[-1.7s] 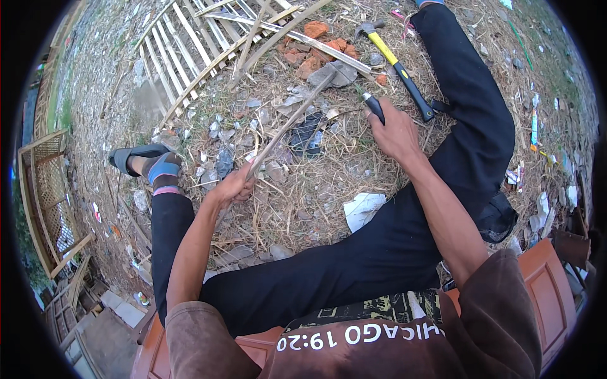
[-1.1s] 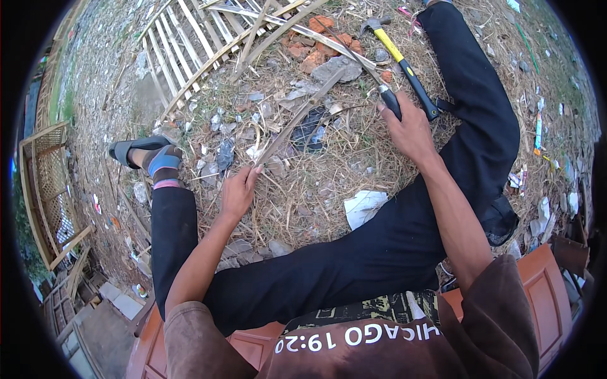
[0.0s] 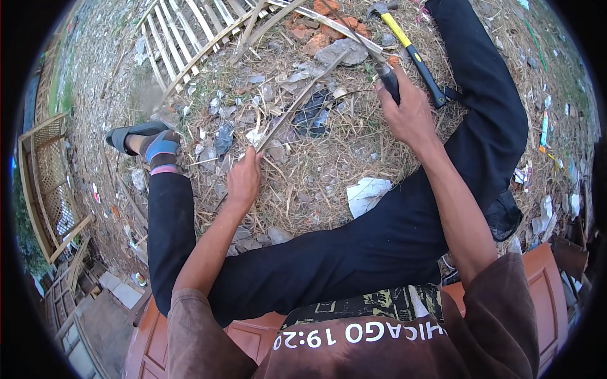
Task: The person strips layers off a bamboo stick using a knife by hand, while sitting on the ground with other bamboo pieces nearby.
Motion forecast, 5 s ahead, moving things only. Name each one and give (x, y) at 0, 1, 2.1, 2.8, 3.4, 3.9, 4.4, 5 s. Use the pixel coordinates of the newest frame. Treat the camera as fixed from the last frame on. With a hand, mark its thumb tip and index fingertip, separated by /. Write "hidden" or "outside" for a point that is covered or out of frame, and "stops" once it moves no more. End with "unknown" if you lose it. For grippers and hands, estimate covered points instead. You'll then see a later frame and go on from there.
large knife with black handle: (373, 55) (370, 64) (371, 62) (369, 68) (370, 52) (376, 50) (379, 51) (373, 53)
right hand: (381, 91)/(390, 88) (387, 93)/(392, 89) (387, 92)/(391, 88) (392, 96)/(391, 90) (390, 91)/(388, 83) (387, 95)/(387, 88) (387, 93)/(387, 88) (389, 83)/(390, 76)

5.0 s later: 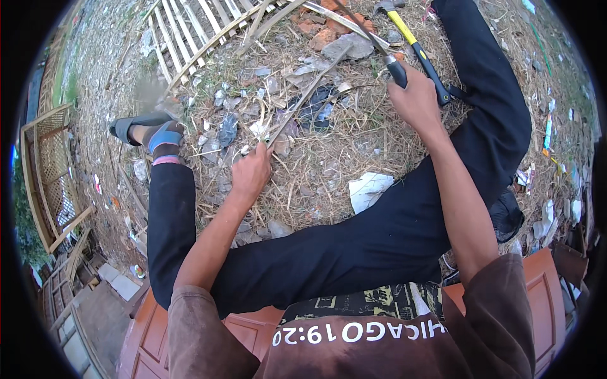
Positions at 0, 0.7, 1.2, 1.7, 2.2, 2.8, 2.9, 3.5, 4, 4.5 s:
large knife with black handle: (377, 46) (368, 56) (366, 56) (366, 56) (366, 56) (364, 39) (363, 29) (366, 31) (364, 56) (368, 54)
right hand: (393, 77)/(394, 70) (387, 80)/(388, 74) (388, 82)/(388, 75) (386, 81)/(387, 71) (386, 87)/(386, 78) (378, 67)/(387, 59) (376, 63)/(384, 54) (379, 72)/(390, 68) (378, 77)/(388, 74) (380, 75)/(391, 74)

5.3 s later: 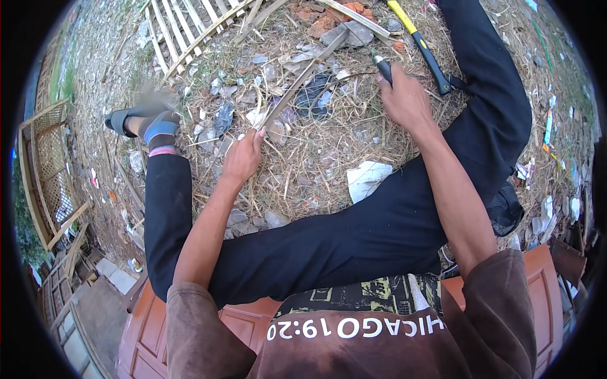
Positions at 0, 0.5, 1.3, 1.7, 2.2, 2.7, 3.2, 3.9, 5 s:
long bamboo stick: (278, 108) (277, 108) (284, 113) (284, 114) (271, 97) (269, 90) stops
large knife with black handle: (367, 46) (365, 47) (379, 36) (371, 42) (369, 34) (362, 46) (363, 51) (367, 58) (358, 45)
yellow and black claw hammer: (414, 33) (414, 33) (414, 33) (414, 33) (414, 33) (414, 33) (414, 33) (411, 32) (394, 41)
left hand: (261, 131)/(254, 139) (261, 133)/(254, 142) (262, 148)/(257, 148) (265, 145)/(256, 146) (253, 122)/(241, 132) (249, 116)/(235, 124) (350, 68)/(332, 82) (377, 60)/(366, 78) (380, 58)/(370, 72)
right hand: (381, 69)/(391, 66) (378, 71)/(390, 71) (384, 67)/(394, 64) (385, 71)/(396, 69) (378, 66)/(389, 66) (373, 78)/(385, 77) (371, 85)/(382, 78) (419, 63)/(431, 53) (413, 70)/(422, 69)

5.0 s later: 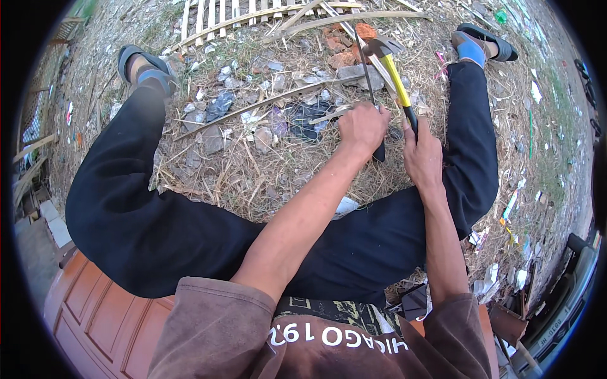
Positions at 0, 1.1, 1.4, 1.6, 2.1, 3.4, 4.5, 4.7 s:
yellow and black claw hammer: (403, 98) (406, 107) (398, 107) (391, 103) (399, 106) (411, 81) (405, 93) (393, 91)
left hand: (382, 107)/(368, 116) (382, 107)/(368, 117) (379, 103)/(361, 112) (374, 101)/(356, 108) (375, 102)/(357, 109) stops
right hand: (408, 127)/(416, 128) (407, 136)/(415, 139) (400, 137)/(406, 139) (395, 134)/(401, 136) (402, 135)/(405, 137) (405, 121)/(415, 124) (403, 127)/(412, 126) (399, 128)/(408, 124)

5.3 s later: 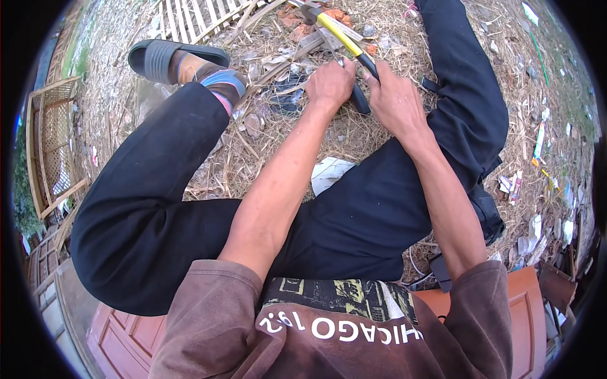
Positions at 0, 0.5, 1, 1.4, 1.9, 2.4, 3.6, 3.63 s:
long bamboo stick: (267, 76) (267, 76) (267, 76) (267, 76) (244, 96) (281, 12) (186, 34) (192, 30)
large knife with black handle: (335, 52) (333, 50) (314, 39) (325, 12) (393, 25) (363, 28) outside outside
yellow and black claw hammer: (352, 47) (371, 32) (402, 29) (385, 35) stops
left hand: (348, 59)/(338, 74) (347, 60)/(337, 75) (331, 52)/(331, 69) (342, 33)/(344, 50) (295, 64)/(286, 56) (279, 21)/(280, 20) outside outside
right hand: (371, 76)/(381, 74) (376, 64)/(386, 64) (399, 55)/(408, 54) (353, 76)/(362, 54) (387, 64)/(392, 72) (365, 63)/(369, 64) (419, 9)/(428, 2) (417, 10)/(426, 2)

